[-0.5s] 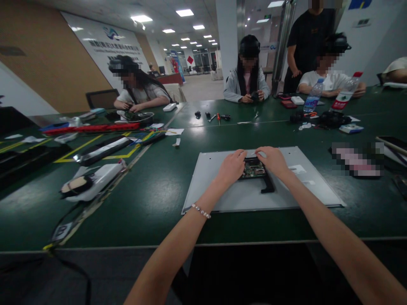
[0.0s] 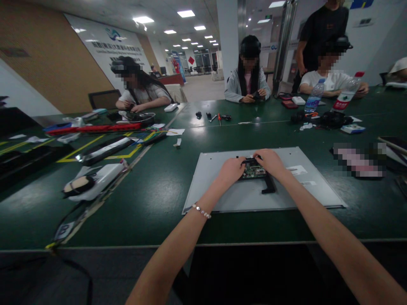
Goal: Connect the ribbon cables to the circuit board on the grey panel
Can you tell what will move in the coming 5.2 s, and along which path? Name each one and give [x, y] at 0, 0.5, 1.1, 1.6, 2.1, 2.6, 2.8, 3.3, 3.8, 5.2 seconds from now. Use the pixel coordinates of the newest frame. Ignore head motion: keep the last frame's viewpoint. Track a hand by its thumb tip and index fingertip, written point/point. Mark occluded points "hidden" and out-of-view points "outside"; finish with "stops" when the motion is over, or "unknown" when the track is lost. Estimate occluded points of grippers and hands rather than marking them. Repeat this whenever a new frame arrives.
white tape strip: [178, 143] [178, 143] [178, 143] [178, 143] [178, 143] [191, 138] [210, 144] [233, 159] [232, 163] [224, 176]
left hand: [243, 164]/[245, 160] [243, 164]/[245, 163] [242, 161]/[245, 160] [189, 154]/[189, 149] [182, 152]/[182, 149] [189, 142]/[192, 138] [205, 145]/[212, 140] [227, 166]/[241, 152] [228, 166]/[236, 156] [223, 180]/[224, 176]
right hand: [257, 158]/[253, 158] [256, 158]/[252, 160] [256, 158]/[251, 157] [261, 154]/[256, 152] [260, 152]/[256, 150] [262, 148]/[257, 146] [255, 152]/[250, 146] [238, 169]/[235, 164] [238, 169]/[235, 170] [231, 189]/[228, 191]

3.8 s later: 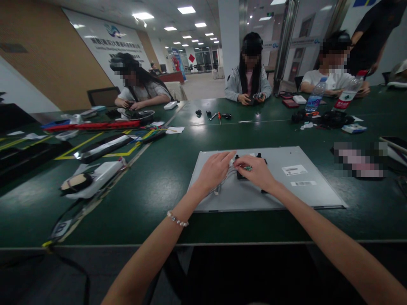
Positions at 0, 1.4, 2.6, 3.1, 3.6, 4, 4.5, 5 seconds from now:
grey flat panel: [258, 178] [258, 178] [258, 178] [258, 178] [258, 178] [258, 178] [254, 178] [229, 176]
circuit board in black bracket: [251, 169] [251, 169] [251, 169] [251, 169] [251, 169] [251, 169] [248, 169] [226, 168]
grey cable bundle: [218, 187] [216, 185] [195, 203] [195, 203] [195, 203] [195, 203] [211, 188] [186, 187]
white tape strip: [231, 162] [223, 175] [223, 174] [223, 175] [222, 175] [222, 175] [219, 174] [196, 173]
white tape strip: [252, 156] [252, 156] [252, 156] [252, 156] [252, 156] [252, 156] [250, 155] [229, 154]
left hand: [227, 164]/[236, 155] [223, 179]/[223, 175] [225, 183]/[225, 179] [226, 184]/[225, 179] [226, 185]/[222, 171] [228, 202]/[230, 183] [227, 204]/[232, 195] [226, 205]/[231, 197]
right hand: [238, 168]/[234, 169] [230, 188]/[227, 190] [230, 214]/[226, 193] [233, 212]/[228, 195] [237, 209]/[230, 193] [283, 191]/[276, 181] [306, 194]/[301, 178] [275, 201]/[273, 179]

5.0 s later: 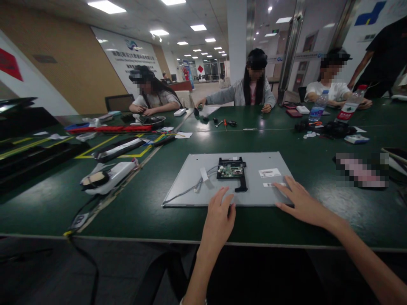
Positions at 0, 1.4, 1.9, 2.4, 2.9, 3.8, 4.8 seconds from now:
grey flat panel: [233, 179] [193, 170] stops
circuit board in black bracket: [231, 171] [192, 164] [193, 163] [187, 159] stops
grey cable bundle: [195, 186] [155, 177] [152, 173] stops
white tape strip: [204, 174] [167, 168] [165, 167] [165, 167] hidden hidden hidden
white tape strip: [235, 158] [197, 153] [197, 152] hidden hidden [186, 144] [190, 141]
left hand: [231, 205]/[236, 198] [227, 205]/[232, 195] [197, 180]/[195, 165] [195, 168]/[192, 156] [176, 163]/[175, 155] [185, 147]/[190, 148] [189, 146]/[192, 142]
right hand: [278, 205]/[276, 184] [225, 193]/[223, 175] [220, 192]/[224, 175] [220, 192]/[223, 174] unknown

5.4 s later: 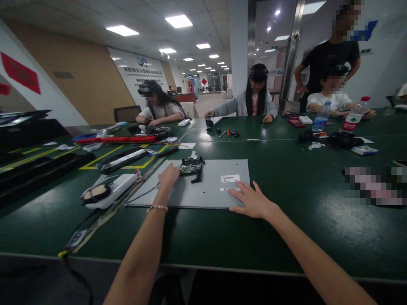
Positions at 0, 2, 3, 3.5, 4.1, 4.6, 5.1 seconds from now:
grey flat panel: [195, 182] [214, 187] hidden hidden [235, 191] [258, 194] [265, 195]
circuit board in black bracket: [191, 168] [203, 172] hidden hidden [224, 174] [243, 174] [245, 175]
grey cable bundle: [155, 187] [169, 190] hidden hidden [192, 192] [213, 194] [219, 194]
white tape strip: [172, 165] [194, 155] stops

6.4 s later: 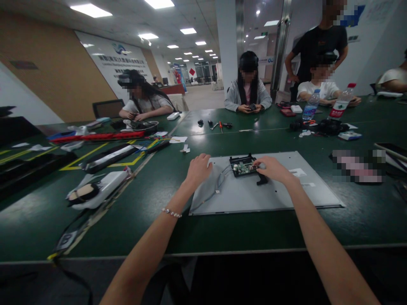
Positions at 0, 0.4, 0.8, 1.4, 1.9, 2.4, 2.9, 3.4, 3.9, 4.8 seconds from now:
circuit board in black bracket: [245, 168] [250, 171] [253, 173] stops
grey cable bundle: [216, 186] [215, 191] [214, 195] [218, 195] stops
left hand: [212, 163]/[212, 159] [234, 176]/[233, 159] [239, 183]/[243, 169] [239, 187]/[243, 170] [238, 188]/[243, 168] [238, 188]/[241, 168] [237, 190]/[241, 168] [235, 192]/[240, 170] [189, 154]/[191, 149] [183, 151]/[185, 154]
right hand: [258, 169]/[253, 166] [264, 169]/[261, 170] [266, 165]/[264, 171] [255, 182]/[254, 161] [258, 181]/[254, 161] [257, 182]/[254, 160] [258, 162]/[257, 158] [268, 162]/[261, 160] [271, 162]/[264, 157] [268, 163]/[262, 160]

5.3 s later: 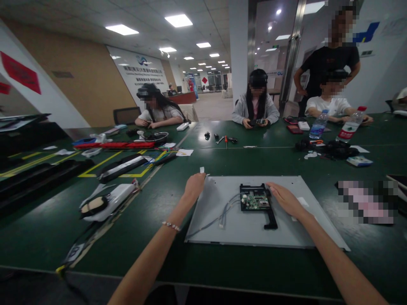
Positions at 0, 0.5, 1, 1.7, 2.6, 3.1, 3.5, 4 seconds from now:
white tape strip: [202, 170] [215, 180] stops
white tape strip: [207, 175] [218, 187] [250, 190] [251, 195] hidden hidden hidden hidden
left hand: [202, 178]/[204, 180] [213, 188]/[215, 190] [242, 187]/[247, 186] [244, 192]/[250, 190] [250, 210]/[245, 181] [251, 210]/[246, 184] [240, 192]/[237, 176] [211, 183]/[213, 176]
right hand: [272, 190]/[265, 185] [272, 189]/[265, 184] [256, 193]/[250, 186] [257, 191]/[253, 190] [253, 184]/[250, 184] stops

